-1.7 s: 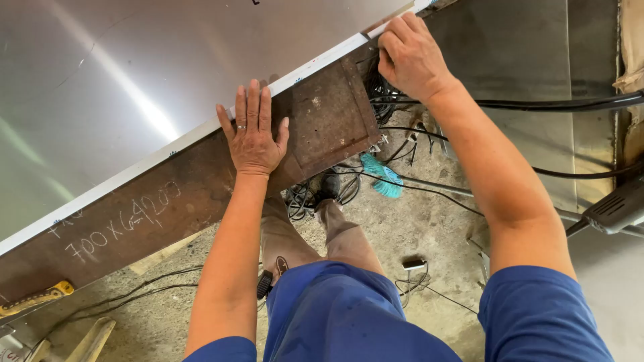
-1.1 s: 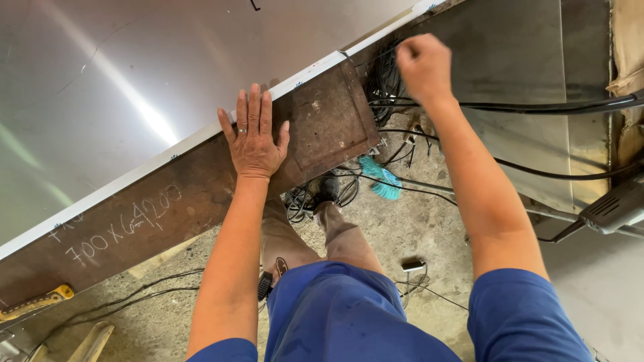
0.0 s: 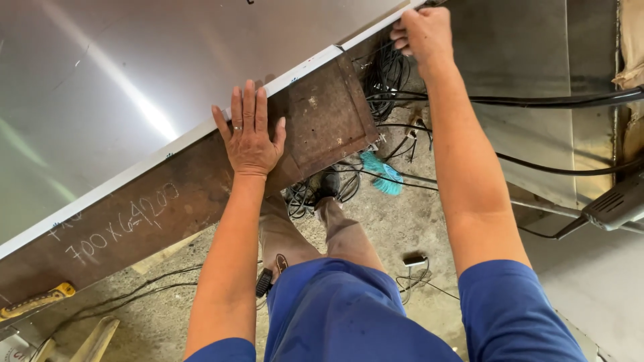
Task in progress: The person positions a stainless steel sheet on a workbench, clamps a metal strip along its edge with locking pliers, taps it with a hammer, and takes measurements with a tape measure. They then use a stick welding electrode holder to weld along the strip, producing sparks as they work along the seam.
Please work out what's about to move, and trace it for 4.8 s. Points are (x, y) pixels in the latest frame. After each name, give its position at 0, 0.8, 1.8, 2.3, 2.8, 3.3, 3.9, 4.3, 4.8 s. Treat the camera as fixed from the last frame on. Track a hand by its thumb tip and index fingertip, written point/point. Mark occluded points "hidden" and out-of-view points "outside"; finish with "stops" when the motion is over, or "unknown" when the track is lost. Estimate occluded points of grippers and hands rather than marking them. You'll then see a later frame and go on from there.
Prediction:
right hand: (405, 19)/(399, 28) (412, 6)/(408, 16) (406, 19)/(401, 28) (402, 17)/(400, 31) (411, 7)/(416, 14) (412, 10)/(410, 10) (417, 20)/(419, 16) (409, 19)/(410, 15) (400, 15)/(402, 23)

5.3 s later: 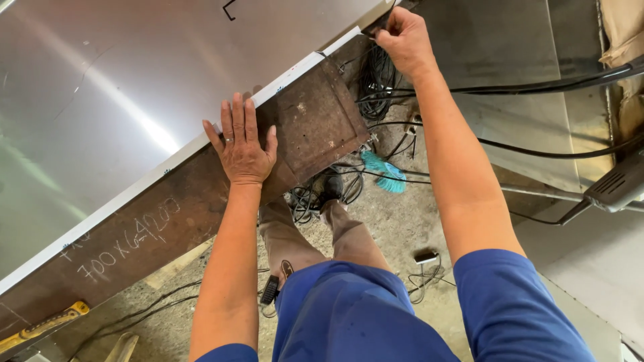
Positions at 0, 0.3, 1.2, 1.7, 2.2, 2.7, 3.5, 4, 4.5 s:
silver welding ground clamp: hidden hidden (391, 168) (480, 84) (306, 8) outside outside outside outside
right hand: (375, 30)/(385, 34) (395, 98)/(391, 94) (370, 177)/(385, 167) (439, 103)/(447, 91) outside outside outside (357, 40)/(343, 36) (635, 165)/outside

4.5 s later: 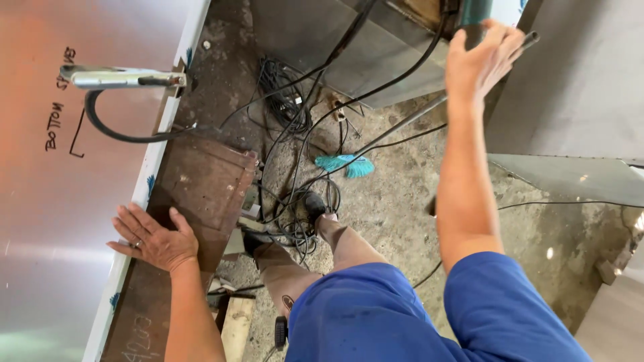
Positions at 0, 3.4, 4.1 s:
left hand: (172, 213)/(130, 207) (362, 338)/(352, 332) (355, 205)/(349, 205)
right hand: (459, 37)/(482, 30) (392, 318)/(394, 320) (431, 135)/(428, 136)

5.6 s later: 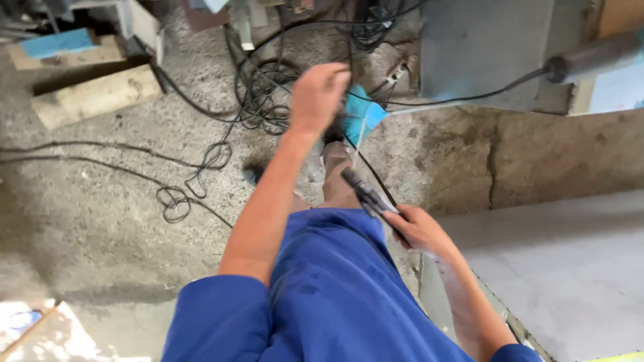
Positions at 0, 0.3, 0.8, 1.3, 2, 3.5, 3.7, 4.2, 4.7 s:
black welding electrode holder with cable: (376, 206) (315, 177) outside outside outside outside outside outside outside
left hand: (339, 78)/(337, 71) (188, 185)/(182, 181) (178, 216)/(178, 213) outside outside outside outside outside outside
right hand: (383, 214)/(393, 226) (296, 230)/(298, 228) outside outside outside outside outside outside outside

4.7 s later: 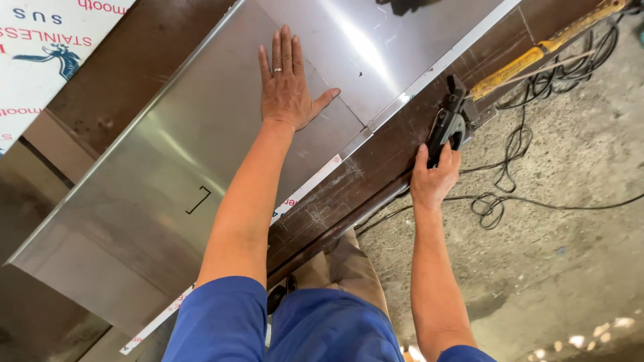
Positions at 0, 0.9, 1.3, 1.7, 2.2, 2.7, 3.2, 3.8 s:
black welding electrode holder with cable: (446, 125) (441, 104) stops
short stainless steel sheet with folded edges: (191, 181) (191, 181) (196, 171) (202, 165) (206, 163) (209, 166) (206, 170) (204, 169)
left hand: (338, 90)/(290, 36) (324, 74)/(291, 31) (265, 10)/outside outside outside (311, 84)/(278, 20) (312, 84)/(280, 22) (304, 88)/outside
right hand: (421, 145)/(445, 137) (334, 88)/(351, 77) (332, 92)/(355, 80) (331, 91)/(355, 80) (330, 89)/(354, 77) (329, 89)/(353, 78) (325, 84)/(351, 76) (327, 82)/(351, 76)

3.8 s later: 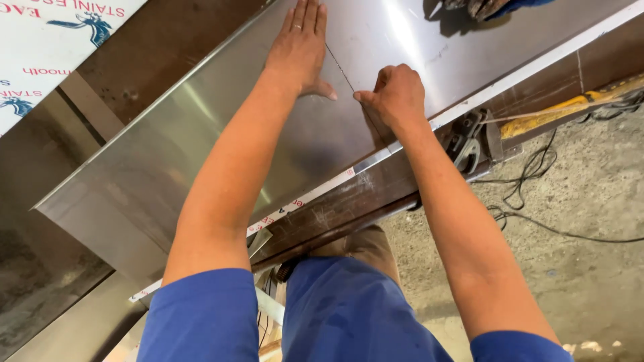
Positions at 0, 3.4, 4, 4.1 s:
short stainless steel sheet with folded edges: (221, 159) (238, 156) (239, 139) (239, 140)
right hand: (356, 97)/(382, 95) (340, 165)/(377, 167) (321, 197)/(328, 184) (322, 198)/(328, 188)

